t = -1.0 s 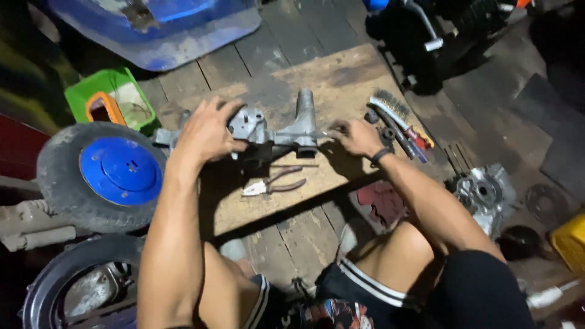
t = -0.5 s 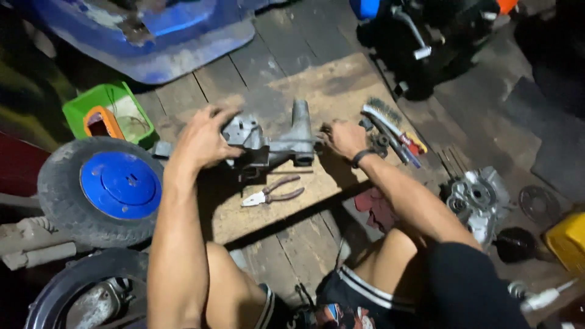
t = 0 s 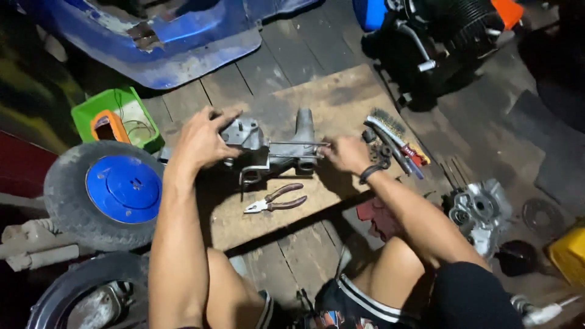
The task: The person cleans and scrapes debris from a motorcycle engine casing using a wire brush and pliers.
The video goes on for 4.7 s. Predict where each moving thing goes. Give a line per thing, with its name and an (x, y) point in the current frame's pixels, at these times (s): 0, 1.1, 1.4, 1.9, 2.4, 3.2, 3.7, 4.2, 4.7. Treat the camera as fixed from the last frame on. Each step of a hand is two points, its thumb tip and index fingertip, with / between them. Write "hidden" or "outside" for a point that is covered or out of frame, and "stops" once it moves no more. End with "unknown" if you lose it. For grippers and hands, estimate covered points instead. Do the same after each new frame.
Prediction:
grey metal engine casing: (253, 150) (241, 145) (240, 144) stops
thin metal scraper tool: (321, 149) (321, 127) (317, 127) (337, 129) (328, 153) (323, 153) (324, 137) (328, 139) (331, 156)
left hand: (238, 157)/(237, 118) (223, 133)/(220, 97) (225, 131)/(222, 92) (224, 131)/(222, 92) (222, 133)/(221, 92) (223, 131)/(221, 92) (223, 133)/(220, 94) (224, 132)/(221, 93) (225, 124)/(218, 86)
right hand: (322, 150)/(325, 145) (335, 126)/(330, 127) (329, 128)/(326, 127) (347, 140)/(349, 129) (344, 154)/(347, 156) (341, 166)/(345, 161) (333, 141)/(331, 137) (341, 144)/(344, 137) (345, 155)/(353, 164)

